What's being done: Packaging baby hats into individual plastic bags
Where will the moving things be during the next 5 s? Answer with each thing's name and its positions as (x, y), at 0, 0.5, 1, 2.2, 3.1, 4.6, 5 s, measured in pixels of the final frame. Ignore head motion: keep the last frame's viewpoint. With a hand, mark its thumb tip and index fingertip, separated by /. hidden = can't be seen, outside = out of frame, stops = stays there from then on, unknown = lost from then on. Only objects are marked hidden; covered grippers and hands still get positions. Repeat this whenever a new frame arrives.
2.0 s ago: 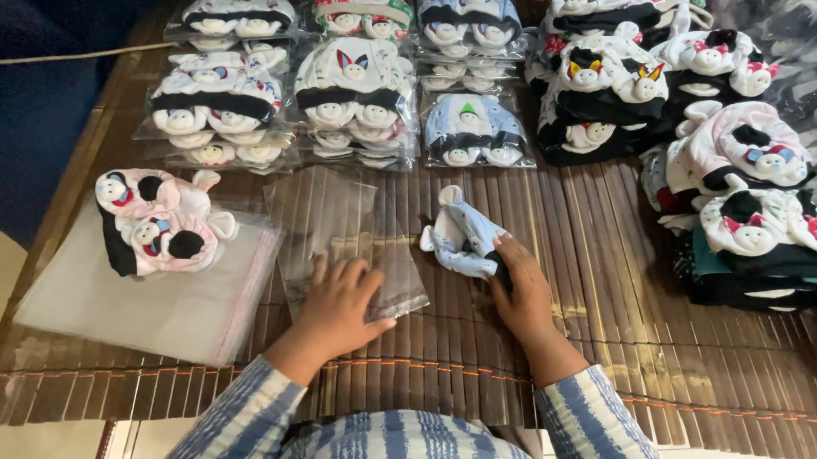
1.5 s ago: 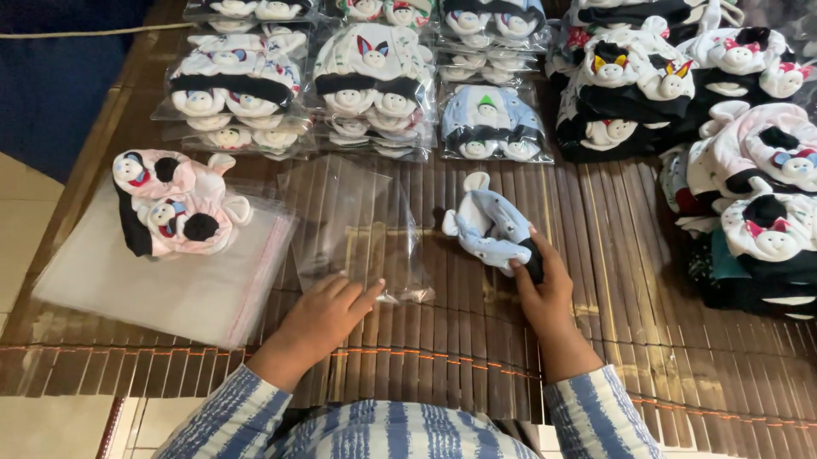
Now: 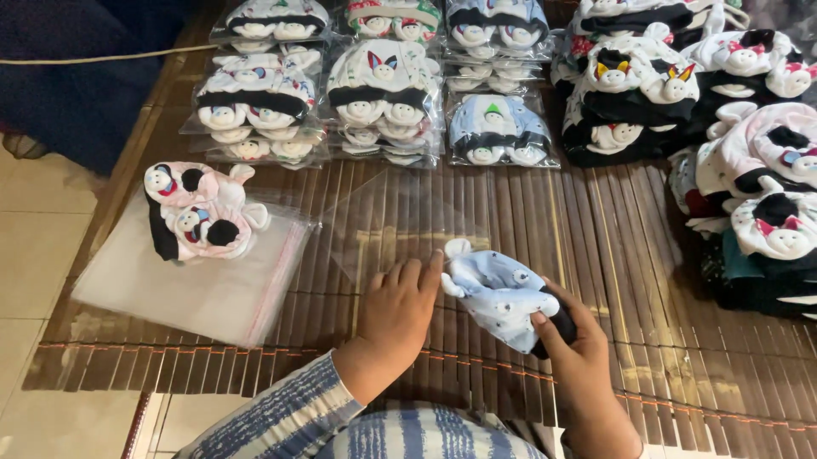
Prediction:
light blue baby hat set with black brim: (503, 298) (464, 279) (461, 258) (439, 259) (423, 226) (411, 247) (433, 260)
clear plastic bag: (402, 232) (409, 245) (425, 240) (426, 248) (423, 237) (421, 265) (440, 283)
left hand: (431, 287)/(437, 251) (454, 292)/(456, 272) (479, 304)/(489, 282) (488, 324)/(490, 301) (486, 316)/(493, 276) (433, 356)/(451, 318) (385, 297)/(369, 262)
right hand: (537, 321)/(544, 286) (481, 322)/(505, 285) (482, 306)/(505, 272) (472, 327)/(468, 292) (433, 269)/(417, 241) (444, 310)/(426, 286) (518, 413)/(498, 412)

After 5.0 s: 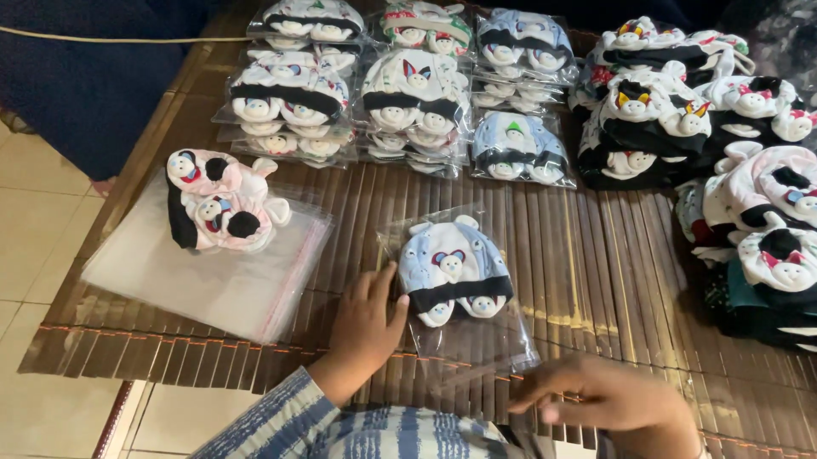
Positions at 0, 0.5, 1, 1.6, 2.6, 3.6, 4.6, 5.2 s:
light blue baby hat set with black brim: (454, 268) (460, 263) (464, 260) stops
left hand: (404, 300)/(392, 265) (413, 267)/(396, 230) (419, 278)/(409, 247) (425, 294)/(415, 241) (417, 291)/(410, 235) (461, 249)/(457, 212) (426, 240)/(427, 215) (392, 290)/(390, 260)
right hand: (544, 418)/(520, 417) (505, 290)/(508, 283) (511, 295)/(514, 282) (504, 304)/(508, 280) (507, 302)/(516, 273) (466, 246)/(468, 213) (518, 250)/(524, 233) (519, 310)/(526, 286)

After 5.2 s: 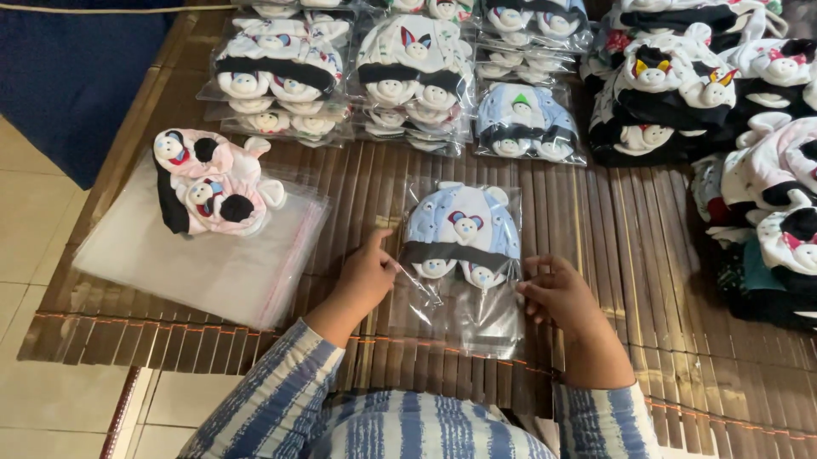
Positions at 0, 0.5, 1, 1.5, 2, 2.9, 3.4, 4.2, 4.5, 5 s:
light blue baby hat set with black brim: (463, 232) (462, 235) (463, 234) (465, 226) (476, 219) (480, 244) stops
clear plastic bag: (461, 265) (460, 267) (462, 265) (464, 248) (476, 223) (480, 244) stops
left hand: (392, 269)/(391, 238) (401, 273)/(393, 260) (402, 274)/(398, 268) (398, 253)/(401, 250) (411, 257)/(415, 250) (408, 275)/(409, 257) (481, 229)/(482, 192) (477, 240)/(476, 203) stops
right hand: (525, 287)/(532, 263) (518, 289)/(519, 285) (518, 293)/(521, 289) (527, 273)/(525, 271) (527, 282)/(532, 274) (528, 306)/(534, 302) (482, 236)/(487, 206) (480, 243)/(480, 208) stops

